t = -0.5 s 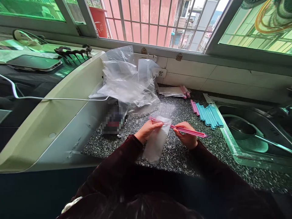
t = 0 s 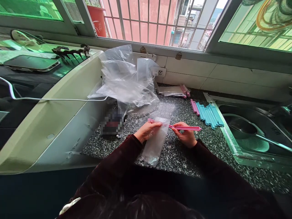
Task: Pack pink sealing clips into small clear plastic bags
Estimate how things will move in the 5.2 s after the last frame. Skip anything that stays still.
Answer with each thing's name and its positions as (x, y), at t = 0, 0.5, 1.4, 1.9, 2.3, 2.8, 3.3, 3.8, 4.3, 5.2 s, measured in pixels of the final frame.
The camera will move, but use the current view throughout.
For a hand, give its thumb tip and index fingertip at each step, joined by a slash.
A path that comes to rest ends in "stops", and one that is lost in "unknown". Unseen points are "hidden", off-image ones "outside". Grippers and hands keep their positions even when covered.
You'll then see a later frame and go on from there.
pink sealing clip: (173, 127) (174, 125) (174, 125) (175, 129) (176, 130) (172, 127) (169, 126) (167, 125) (166, 127) (167, 128)
clear plastic bag: (156, 142) (155, 141) (156, 141) (156, 143) (156, 144) (157, 145) (157, 145) (157, 146) (158, 148) (159, 148)
left hand: (163, 124)/(162, 126) (161, 122)/(158, 124) (162, 122)/(159, 124) (165, 125)/(162, 127) (167, 127)/(165, 128) (167, 127)/(166, 128) (168, 127)/(167, 129) (168, 130)/(168, 130) (170, 132)/(168, 130) (166, 123)/(159, 128)
right hand: (172, 127)/(173, 127) (175, 128)/(176, 125) (185, 124)/(184, 123) (181, 127)/(181, 126) (178, 128)/(177, 126) (173, 128)/(172, 126) (171, 129)/(170, 126) (171, 129)/(168, 126) (169, 130)/(167, 128) (168, 130)/(168, 124)

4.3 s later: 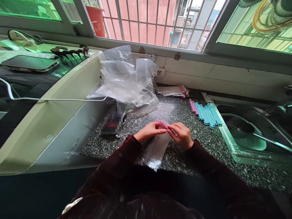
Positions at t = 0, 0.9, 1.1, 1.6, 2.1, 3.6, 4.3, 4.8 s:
pink sealing clip: (165, 127) (166, 128) (166, 126) (166, 126) (166, 126) (166, 124) (167, 125) (179, 113)
clear plastic bag: (157, 147) (159, 147) (161, 145) (163, 144) (163, 145) (162, 142) (163, 143) (171, 125)
left hand: (169, 131)/(167, 130) (165, 123)/(158, 128) (165, 124)/(160, 127) (163, 125)/(161, 125) (162, 127)/(159, 126) (160, 122)/(158, 123) (164, 124)/(159, 126) (165, 131)/(160, 134)
right hand: (168, 129)/(166, 127) (167, 130)/(167, 123) (169, 129)/(170, 122) (170, 129)/(170, 122) (170, 128)/(171, 130) (171, 126)/(172, 128) (172, 127)/(173, 129) (185, 119)/(184, 120)

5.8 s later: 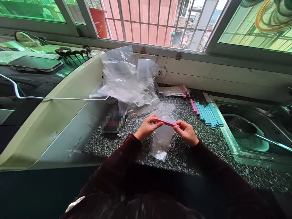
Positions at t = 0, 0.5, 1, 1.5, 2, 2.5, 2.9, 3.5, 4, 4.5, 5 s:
pink sealing clip: (167, 122) (163, 116) (164, 119) (168, 122) (172, 107) (184, 91) (188, 87) (188, 89) stops
clear plastic bag: (162, 139) (162, 132) (162, 133) (163, 137) (166, 121) (173, 97) (178, 88) (176, 89) stops
left hand: (164, 123)/(162, 125) (160, 117)/(158, 119) (161, 119)/(159, 121) (163, 121)/(162, 123) (166, 123)/(164, 124) (169, 100)/(166, 96) (173, 92)/(166, 88) (175, 96)/(169, 91) (149, 89)/(150, 89) (125, 91)/(126, 92) (131, 100)/(131, 103)
right hand: (173, 127)/(173, 127) (169, 131)/(170, 134) (177, 123)/(179, 117) (176, 124)/(175, 122) (178, 112)/(179, 113) (186, 98)/(187, 98) (188, 92)/(189, 93) (188, 92)/(189, 94) (173, 89)/(174, 90) (156, 98)/(156, 98) (147, 100)/(141, 95)

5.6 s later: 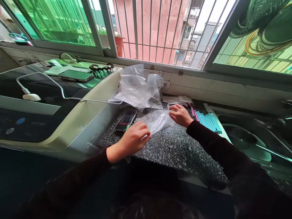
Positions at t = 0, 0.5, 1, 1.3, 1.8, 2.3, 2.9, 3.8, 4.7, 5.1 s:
clear plastic bag: (155, 122) (167, 142) (173, 151) (171, 146) (169, 147) (166, 143) (167, 136) (167, 130) (169, 138) (168, 140)
left hand: (150, 134)/(149, 138) (169, 168)/(164, 170) (175, 150)/(175, 144) (165, 146)/(165, 137) (165, 132)/(164, 126) (163, 124)/(164, 118) (174, 141)/(173, 135) (177, 135)/(178, 128) (160, 140)/(160, 142) (163, 146)/(163, 142)
right hand: (170, 114)/(169, 116) (192, 137)/(191, 139) (192, 136)/(190, 137) (189, 129)/(187, 131) (181, 117)/(183, 120) (181, 118)/(182, 119) (179, 111)/(180, 113) (180, 114)/(180, 116) (184, 144)/(184, 147) (183, 152)/(183, 151)

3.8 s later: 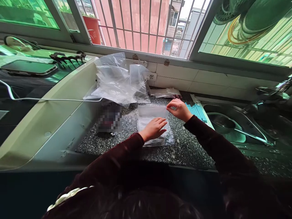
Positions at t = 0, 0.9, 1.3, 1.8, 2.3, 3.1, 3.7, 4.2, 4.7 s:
clear plastic bag: (155, 125) (158, 132) (158, 134) (158, 135) (158, 136) (158, 135) (158, 133) (156, 129) (156, 130)
left hand: (165, 129)/(166, 122) (148, 136)/(148, 138) (151, 142)/(151, 138) (157, 145)/(159, 139) (155, 131)/(157, 125) (153, 125)/(154, 120) (163, 146)/(163, 138) (162, 143)/(162, 134) (166, 142)/(167, 134)
right hand: (166, 108)/(167, 110) (172, 138)/(172, 140) (171, 145)/(172, 145) (173, 136)/(174, 138) (171, 124)/(172, 125) (166, 121)/(167, 122) (167, 121)/(167, 122) (167, 119)/(168, 121) (167, 122)/(168, 125)

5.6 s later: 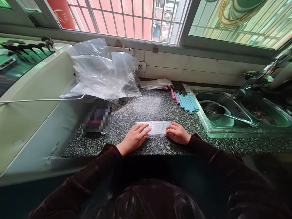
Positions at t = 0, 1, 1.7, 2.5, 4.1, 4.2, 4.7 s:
clear plastic bag: (154, 129) (157, 129) (156, 130) (154, 130) (145, 130) (143, 127) (142, 126)
left hand: (146, 135)/(151, 130) (155, 140)/(156, 131) (160, 153)/(162, 137) (158, 122)/(157, 123) (149, 116)/(149, 119) (148, 114)/(147, 118) (147, 112)/(146, 117)
right hand: (166, 133)/(167, 135) (164, 125)/(166, 126) (169, 119)/(170, 121) (165, 115)/(166, 115) (154, 113)/(155, 115) (159, 105)/(160, 107) (173, 96)/(175, 96)

